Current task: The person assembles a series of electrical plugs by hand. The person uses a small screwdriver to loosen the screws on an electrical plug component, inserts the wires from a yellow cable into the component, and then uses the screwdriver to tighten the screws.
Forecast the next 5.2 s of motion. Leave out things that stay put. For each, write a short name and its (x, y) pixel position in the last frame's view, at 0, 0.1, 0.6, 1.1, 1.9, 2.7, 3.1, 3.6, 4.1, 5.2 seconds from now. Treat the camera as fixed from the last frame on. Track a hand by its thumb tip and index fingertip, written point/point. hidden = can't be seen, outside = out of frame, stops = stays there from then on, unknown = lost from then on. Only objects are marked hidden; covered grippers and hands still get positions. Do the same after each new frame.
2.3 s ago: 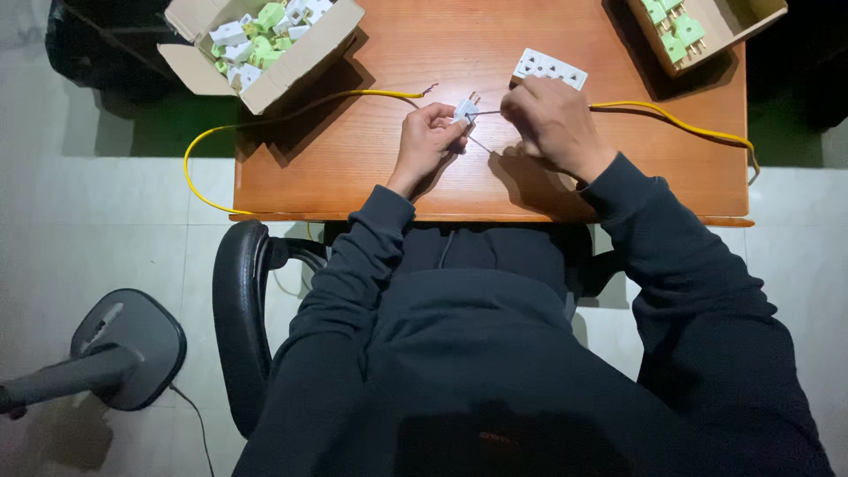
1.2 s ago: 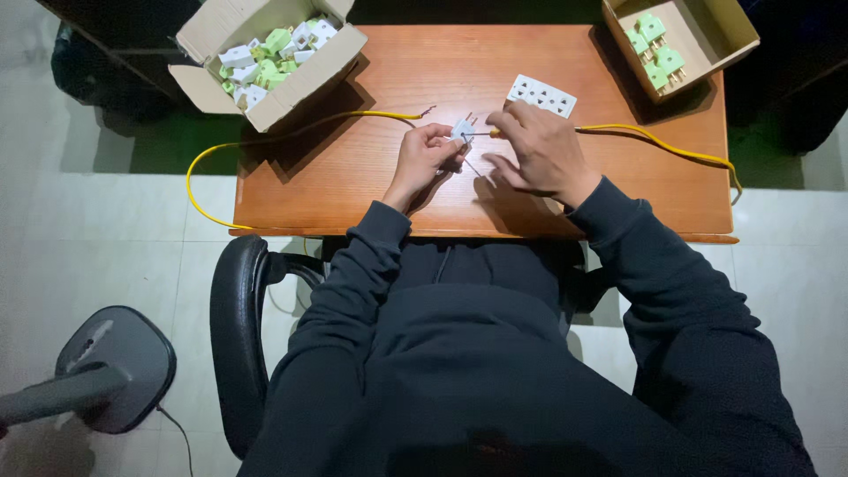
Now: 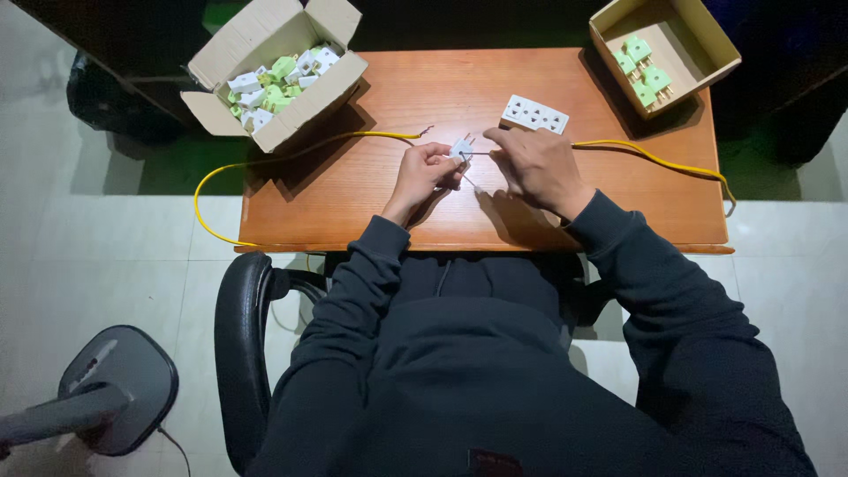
yellow-handled screwdriver: (493, 154) (493, 155) (491, 153) (493, 153) (491, 156) (494, 155) (498, 143) (482, 144) (471, 126) (468, 126)
right hand: (495, 155)/(487, 134) (494, 161)/(480, 131) (484, 164)/(485, 140) (493, 156)/(480, 134) (493, 164)/(478, 133) (485, 166)/(480, 135) (503, 147)/(498, 129) (489, 167)/(493, 159) (462, 165)/(460, 145) (458, 156)/(459, 143)

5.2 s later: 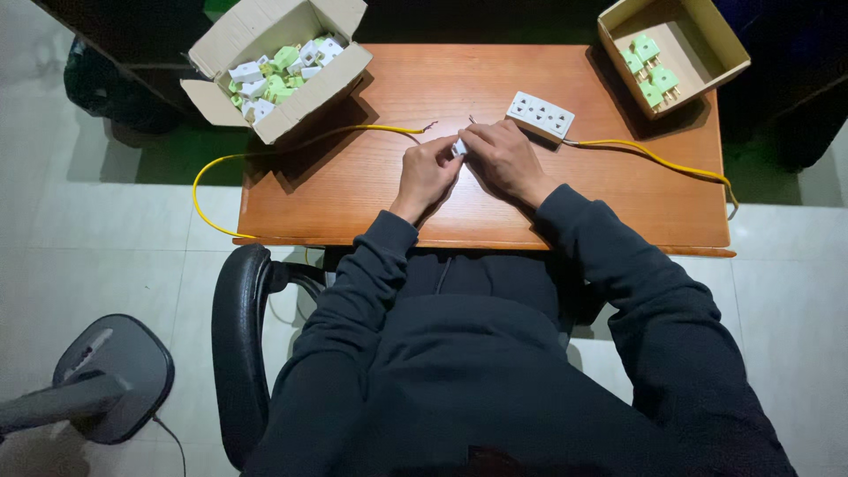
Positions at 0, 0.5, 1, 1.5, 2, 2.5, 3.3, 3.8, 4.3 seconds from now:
yellow-handled screwdriver: (473, 121) (476, 111) (475, 112) (478, 112) (486, 126) (482, 117) (483, 118) (483, 117) (489, 128)
left hand: (461, 157)/(461, 136) (454, 151)/(457, 134) (463, 150)/(456, 138) (457, 152)/(453, 134) (446, 153)/(441, 135) (447, 150)/(446, 138) (452, 146)/(453, 136) (460, 161)/(456, 147) (458, 150)/(457, 142)
right hand: (462, 151)/(463, 138) (459, 143)/(464, 136) (467, 134)/(471, 137) (458, 146)/(461, 128) (473, 170)/(475, 157) (475, 145)/(475, 128) (474, 137)/(476, 139) (477, 138)/(477, 135) (475, 149)/(473, 135)

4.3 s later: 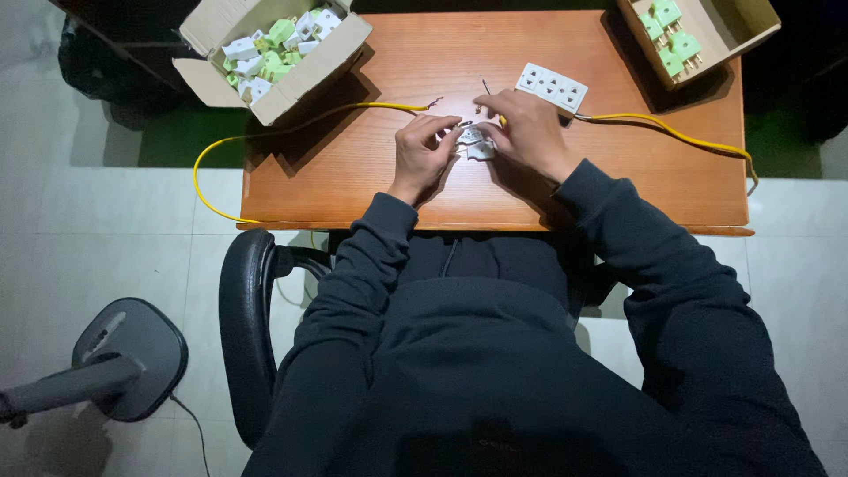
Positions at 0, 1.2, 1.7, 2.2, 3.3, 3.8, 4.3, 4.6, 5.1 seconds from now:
right hand: (480, 128)/(478, 113) (501, 103)/(501, 104) (502, 96)/(502, 103) (500, 97)/(505, 103) (503, 98)/(500, 98) (509, 94)/(503, 90) (509, 106)/(503, 88) (517, 111)/(503, 87) (514, 93)/(501, 94)

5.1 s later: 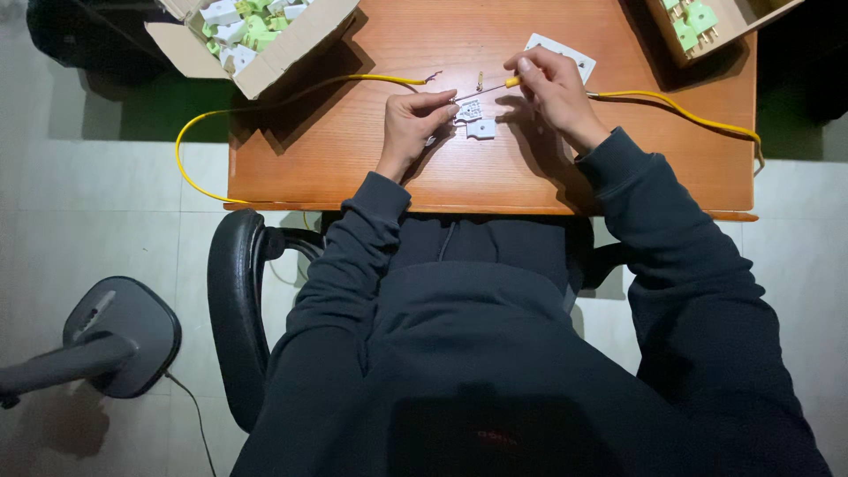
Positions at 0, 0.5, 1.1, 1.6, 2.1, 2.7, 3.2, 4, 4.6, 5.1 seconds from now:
yellow-handled screwdriver: (509, 83) (508, 84) (509, 83) (538, 51) (543, 47) (544, 48) (544, 47) (542, 50) (539, 52) (536, 56)
brass plug pin: (480, 81) (480, 81) (480, 81) (480, 81) (480, 81) (480, 81) (480, 81) (480, 81) (486, 91) (491, 99)
brass plug pin: (453, 101) (454, 100) (455, 101) (475, 92) (470, 73) hidden hidden hidden (475, 73) hidden
left hand: (458, 108)/(456, 94) (459, 108)/(457, 94) (459, 109)/(457, 96) (474, 94)/(476, 88) (464, 80)/(470, 63) (471, 90)/(478, 96) (476, 86)/(483, 74) (454, 101)/(474, 76) (476, 97)/(484, 88) (475, 102)/(483, 98)
right hand: (519, 64)/(505, 66) (516, 70)/(505, 68) (514, 70)/(505, 68) (551, 34)/(542, 34) (555, 29)/(548, 29) (554, 31)/(547, 30) (553, 32)/(546, 32) (552, 35)/(545, 34) (548, 36)/(541, 35) (545, 39)/(539, 39)

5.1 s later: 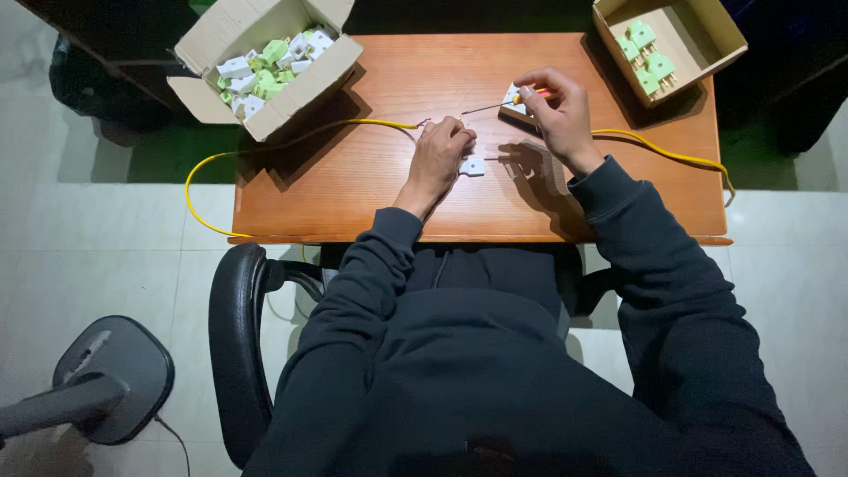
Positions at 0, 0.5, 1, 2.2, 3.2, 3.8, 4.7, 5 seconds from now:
yellow-handled screwdriver: (514, 101) (515, 108) (501, 128) (506, 122) stops
left hand: (462, 141)/(469, 138) (458, 139)/(469, 128) (463, 132)/(460, 110) (469, 139)/(464, 112) (470, 141)/(470, 115) (469, 148)/(474, 118) (463, 139)/(449, 99) (459, 143)/(453, 102)
right hand: (520, 87)/(516, 87) (520, 94)/(516, 93) (500, 117)/(496, 111) (506, 109)/(503, 107) (507, 110)/(502, 104) (510, 110)/(507, 103) stops

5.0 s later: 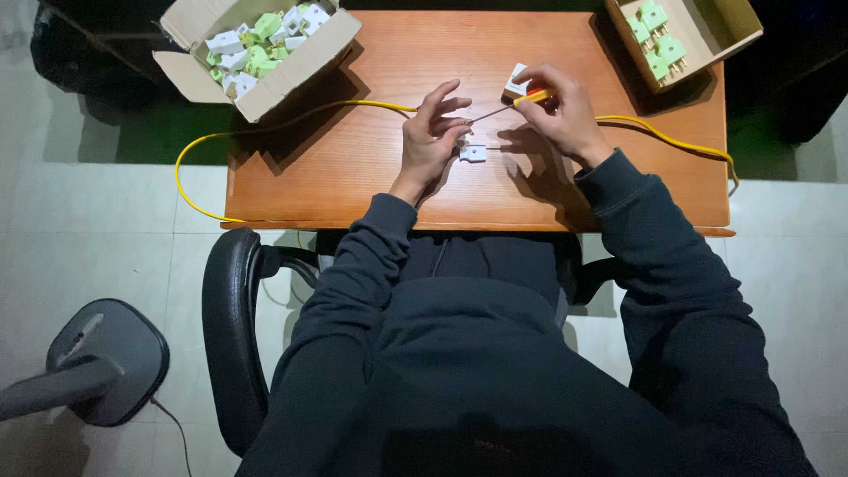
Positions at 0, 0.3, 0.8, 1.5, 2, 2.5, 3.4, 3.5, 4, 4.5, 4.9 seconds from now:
yellow-handled screwdriver: (517, 103) (517, 103) (518, 105) (519, 105) (509, 108) (480, 120) (477, 118) stops
left hand: (462, 127)/(457, 84) (464, 128)/(457, 84) (465, 127)/(460, 87) (465, 129)/(464, 91) (464, 122)/(461, 92) (473, 127)/(468, 101) (425, 111)/(427, 110) (426, 112)/(429, 109) (434, 118)/(438, 122) (446, 127)/(446, 126) (445, 127)/(444, 132)
right hand: (519, 98)/(516, 84) (524, 97)/(516, 85) (525, 95)/(517, 88) (523, 100)/(515, 87) (515, 105)/(511, 99) (479, 127)/(489, 121) (480, 121)/(483, 120) (479, 121)/(484, 118) (466, 123)/(470, 117) (464, 117)/(470, 124) (471, 119)/(472, 129)

